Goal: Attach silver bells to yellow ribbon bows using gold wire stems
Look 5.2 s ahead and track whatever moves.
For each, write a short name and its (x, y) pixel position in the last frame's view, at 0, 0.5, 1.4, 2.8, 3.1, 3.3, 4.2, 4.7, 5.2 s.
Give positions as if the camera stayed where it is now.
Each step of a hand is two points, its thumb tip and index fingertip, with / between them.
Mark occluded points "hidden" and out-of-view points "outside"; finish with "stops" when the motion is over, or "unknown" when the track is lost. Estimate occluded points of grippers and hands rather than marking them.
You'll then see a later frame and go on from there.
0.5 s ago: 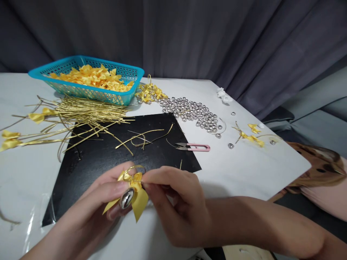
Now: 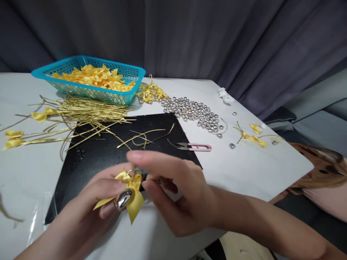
yellow ribbon bow with silver bell: (128, 194) (129, 199) (128, 176) (134, 184) (126, 172) (123, 171) (143, 178) (143, 184) (145, 183)
gold wire stem: (132, 171) (136, 186) (141, 161) (145, 166) (138, 159) (137, 157) (141, 162) stops
left hand: (126, 183)/(106, 205) (129, 183)/(119, 202) (127, 162)/(112, 189) (132, 171)/(121, 197) (124, 162)/(107, 190) (127, 161)/(108, 192) (141, 172)/(134, 191) (145, 176)/(134, 195) (144, 175)/(126, 197)
right hand: (152, 186)/(125, 162) (147, 191)/(140, 196) (148, 169)/(138, 156) (152, 181)/(140, 181) (156, 176)/(149, 183) (163, 172)/(151, 173) (159, 158)/(146, 168) (148, 175)/(151, 179) (153, 173)/(153, 180)

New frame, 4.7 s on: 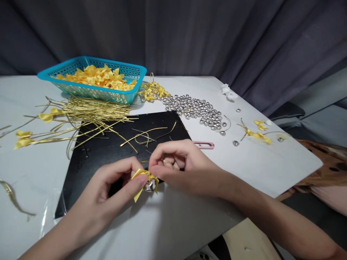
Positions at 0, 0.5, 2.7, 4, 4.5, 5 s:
yellow ribbon bow with silver bell: (147, 181) (149, 180) hidden (138, 120) (129, 133) (137, 181)
gold wire stem: (145, 162) (145, 162) hidden (118, 192) (98, 216) (82, 140)
left hand: (148, 173)/(138, 192) (147, 172)/(130, 193) unknown
right hand: (151, 172)/(154, 176) (156, 170)/(157, 177) (110, 145)/(124, 153) (146, 123)/(149, 128) (141, 132)/(143, 139) (143, 171)/(147, 175)

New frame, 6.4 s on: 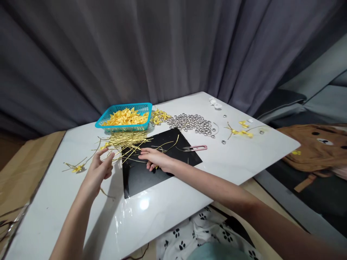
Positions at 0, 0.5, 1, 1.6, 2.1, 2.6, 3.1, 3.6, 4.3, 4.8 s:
gold wire stem: (126, 157) (106, 163) (130, 164) (141, 162) (141, 177) (137, 178) (133, 179) (135, 182) (140, 179) (141, 179)
left hand: (119, 152)/(111, 148) (74, 162)/(67, 177) (131, 171)/(122, 181) (141, 162)/(136, 185) (140, 170)/(133, 192) (136, 174)/(135, 189) (127, 177)/(126, 191) (132, 178)/(129, 192) (138, 176)/(138, 188) (142, 175)/(139, 189)
right hand: (137, 157)/(137, 147) (132, 167)/(130, 165) (141, 167)/(138, 166) (149, 163)/(148, 167) (143, 184)/(148, 185) (131, 184)/(141, 185) (131, 181)/(137, 177) (133, 186)/(137, 181) (141, 179)/(143, 181) (143, 181)/(144, 181)

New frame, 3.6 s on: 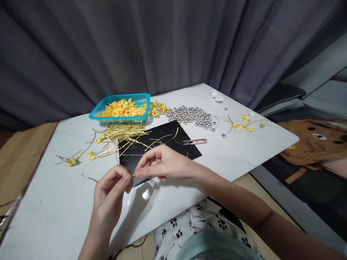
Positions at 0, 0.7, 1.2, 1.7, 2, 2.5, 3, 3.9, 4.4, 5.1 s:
gold wire stem: (133, 176) (138, 173) (140, 172) (141, 172) (142, 173) (150, 158) (163, 159) (162, 160) (161, 160) (162, 163)
left hand: (129, 172)/(127, 187) (136, 170)/(136, 182) (140, 168)/(137, 183) (141, 170)/(141, 182) (142, 170)/(141, 182) (138, 166)/(138, 161) (158, 153)/(157, 154) (160, 152)/(157, 154) (162, 153)/(157, 154) (163, 154)/(158, 155)
right hand: (131, 181)/(135, 176) (139, 173)/(142, 175) (142, 175)/(142, 175) (143, 173)/(145, 175) (142, 174)/(144, 175) (150, 159)/(154, 160) (161, 156)/(164, 158) (161, 151)/(159, 153) (159, 151)/(159, 153) (161, 154)/(161, 156)

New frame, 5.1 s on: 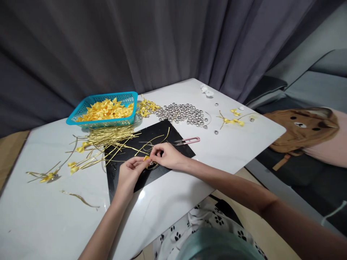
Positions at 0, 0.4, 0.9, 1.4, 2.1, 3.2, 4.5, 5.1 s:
yellow ribbon bow with silver bell: (149, 160) (149, 163) (149, 163) (151, 165) (155, 173) stops
gold wire stem: (153, 168) (152, 171) (151, 170) (153, 171) (154, 178) (157, 178) (154, 179) (154, 181)
left hand: (153, 160)/(148, 160) (153, 160)/(148, 161) (152, 160)/(148, 162) (155, 163)/(150, 163) (156, 170)/(154, 176) (156, 168)/(153, 173) stops
right hand: (152, 158)/(152, 160) (150, 159)/(151, 161) (152, 161)/(152, 160) (151, 162)/(154, 162) (154, 171)/(157, 171) (157, 168)/(156, 171) (156, 171)/(154, 171) (155, 171)/(154, 172)

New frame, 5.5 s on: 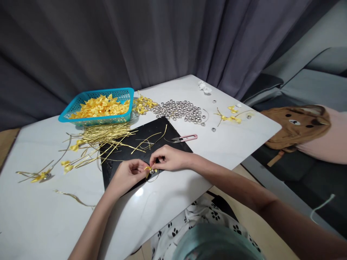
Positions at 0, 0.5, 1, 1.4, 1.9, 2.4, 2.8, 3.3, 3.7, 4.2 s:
yellow ribbon bow with silver bell: (151, 170) (151, 167) (151, 165) (150, 164) (143, 158) (145, 161) stops
gold wire stem: (152, 180) (150, 194) (149, 189) (145, 193) (153, 171) (150, 174) (132, 189) (137, 177) (134, 186) (138, 177)
left hand: (151, 171)/(149, 172) (150, 172)/(148, 170) (150, 169)/(147, 166) (149, 166)/(145, 165) (144, 160)/(140, 160) (144, 164)/(142, 161) (146, 165)/(145, 162) (146, 164)/(144, 162) (144, 163)/(143, 160) (145, 164)/(145, 163)
right hand: (153, 168)/(152, 169) (154, 169)/(161, 168) (160, 185)/(161, 186) (150, 198)/(149, 182) (165, 182)/(162, 179) (156, 167)/(159, 171) (152, 183)/(138, 181) (142, 179)/(137, 182) (144, 188)/(149, 185) (148, 173)/(148, 176)

